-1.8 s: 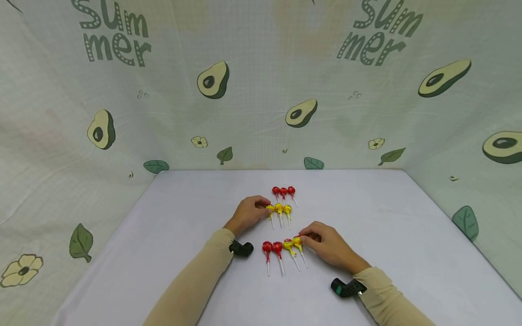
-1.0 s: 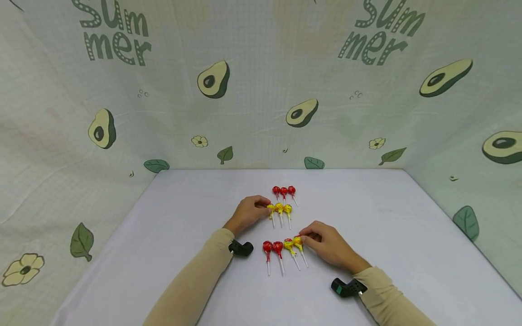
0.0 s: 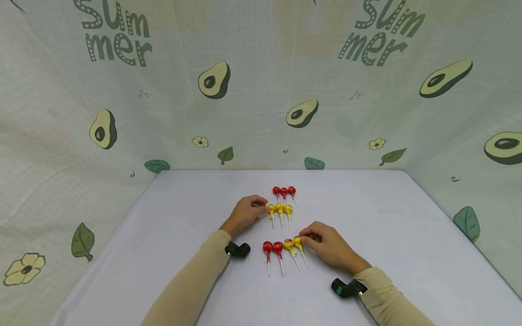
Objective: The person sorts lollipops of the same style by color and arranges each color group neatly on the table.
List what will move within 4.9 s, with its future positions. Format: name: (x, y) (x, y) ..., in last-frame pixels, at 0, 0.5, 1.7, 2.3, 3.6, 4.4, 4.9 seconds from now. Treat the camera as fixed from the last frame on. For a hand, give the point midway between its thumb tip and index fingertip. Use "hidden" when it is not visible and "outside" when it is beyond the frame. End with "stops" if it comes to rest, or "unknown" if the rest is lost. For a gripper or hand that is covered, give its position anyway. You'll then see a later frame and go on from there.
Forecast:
left hand: (269, 209) (264, 220) (269, 247) stops

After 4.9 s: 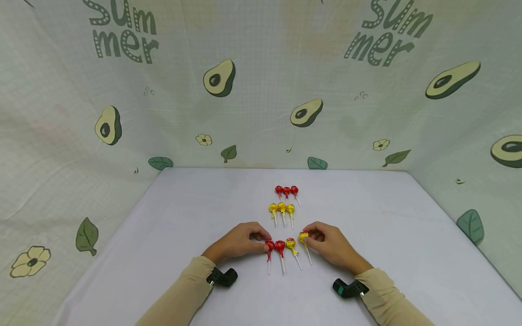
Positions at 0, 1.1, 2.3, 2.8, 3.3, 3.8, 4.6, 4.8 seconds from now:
yellow lollipop: (304, 242) (304, 215) (302, 207) (301, 208) stops
right hand: (306, 240) (304, 210) (304, 203) (303, 204) stops

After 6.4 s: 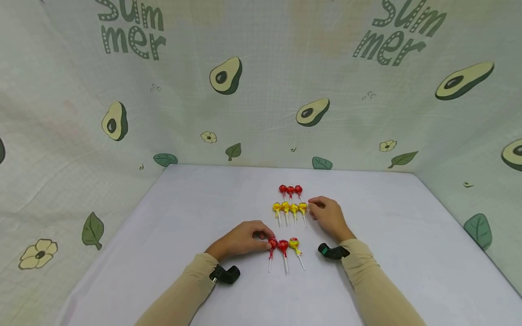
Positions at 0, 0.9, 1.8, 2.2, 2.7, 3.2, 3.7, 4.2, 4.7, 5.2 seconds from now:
red lollipop: (272, 247) (271, 244) (268, 235) (268, 229) (269, 228) (269, 222) (270, 214) (270, 202) (273, 197) (269, 191)
left hand: (275, 246) (272, 242) (271, 232) (269, 227) (270, 225) (270, 218) (271, 210) (270, 198) (273, 193) (270, 186)
right hand: (311, 205) (297, 235) (295, 244) stops

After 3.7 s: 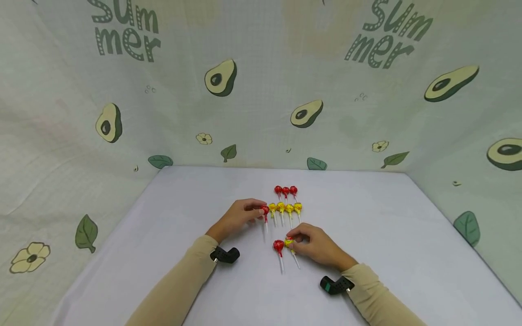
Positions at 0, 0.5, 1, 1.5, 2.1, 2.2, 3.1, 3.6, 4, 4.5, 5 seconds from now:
red lollipop: (265, 215) (266, 202) (268, 197) (264, 191) (265, 191) (265, 190) (270, 193) stops
left hand: (266, 210) (266, 199) (268, 194) (265, 187) (266, 186) (266, 187) (271, 189) stops

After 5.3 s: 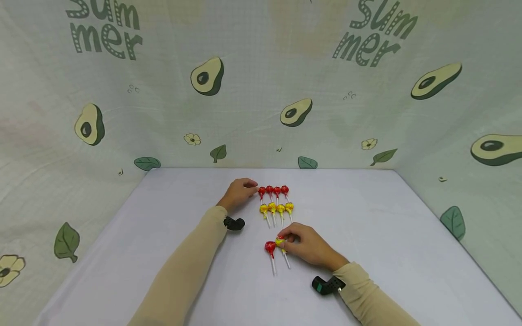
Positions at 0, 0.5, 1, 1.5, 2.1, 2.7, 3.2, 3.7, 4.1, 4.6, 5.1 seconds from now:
yellow lollipop: (282, 247) (282, 247) (282, 246) (283, 245) (284, 245) (283, 246) (283, 245) (284, 241) (286, 237) (289, 228) (296, 220)
left hand: (258, 189) (257, 196) (264, 214) (266, 230) (269, 236) (269, 244) (271, 246) stops
right hand: (281, 245) (281, 244) (282, 244) (282, 243) (284, 241) (282, 243) (282, 244) (285, 239) (287, 235) (290, 226) (297, 216)

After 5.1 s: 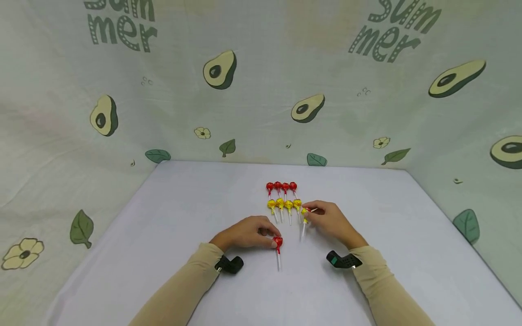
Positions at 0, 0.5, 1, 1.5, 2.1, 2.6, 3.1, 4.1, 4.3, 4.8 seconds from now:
yellow lollipop: (305, 217) (308, 209) stops
right hand: (306, 213) (309, 204) (310, 201) (310, 201) (308, 203) (309, 204) (310, 202) (313, 202) (313, 204) (318, 210)

